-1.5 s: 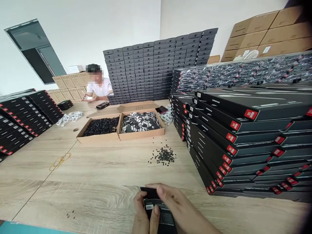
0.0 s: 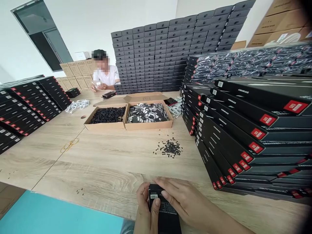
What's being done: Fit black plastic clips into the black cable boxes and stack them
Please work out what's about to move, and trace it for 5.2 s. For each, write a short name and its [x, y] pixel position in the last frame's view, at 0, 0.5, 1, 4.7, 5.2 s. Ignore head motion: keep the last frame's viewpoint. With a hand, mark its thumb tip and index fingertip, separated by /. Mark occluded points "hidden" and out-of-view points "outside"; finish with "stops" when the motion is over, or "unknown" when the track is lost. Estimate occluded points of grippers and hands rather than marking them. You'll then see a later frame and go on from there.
left hand: [154, 195]/[148, 183] [155, 194]/[148, 181] [155, 194]/[150, 189] [208, 69]/[200, 71] unknown
right hand: [164, 193]/[152, 181] [155, 181]/[160, 196] [161, 188]/[152, 181] unknown

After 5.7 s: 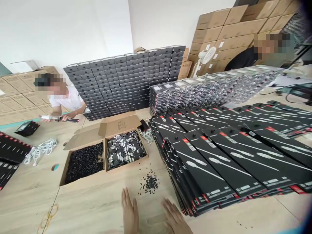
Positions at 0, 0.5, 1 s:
small pile of black plastic bits: [150, 183] [140, 182] [138, 179]
left hand: [133, 194]/[127, 187] [142, 209]/[134, 199] [141, 185]/[133, 176]

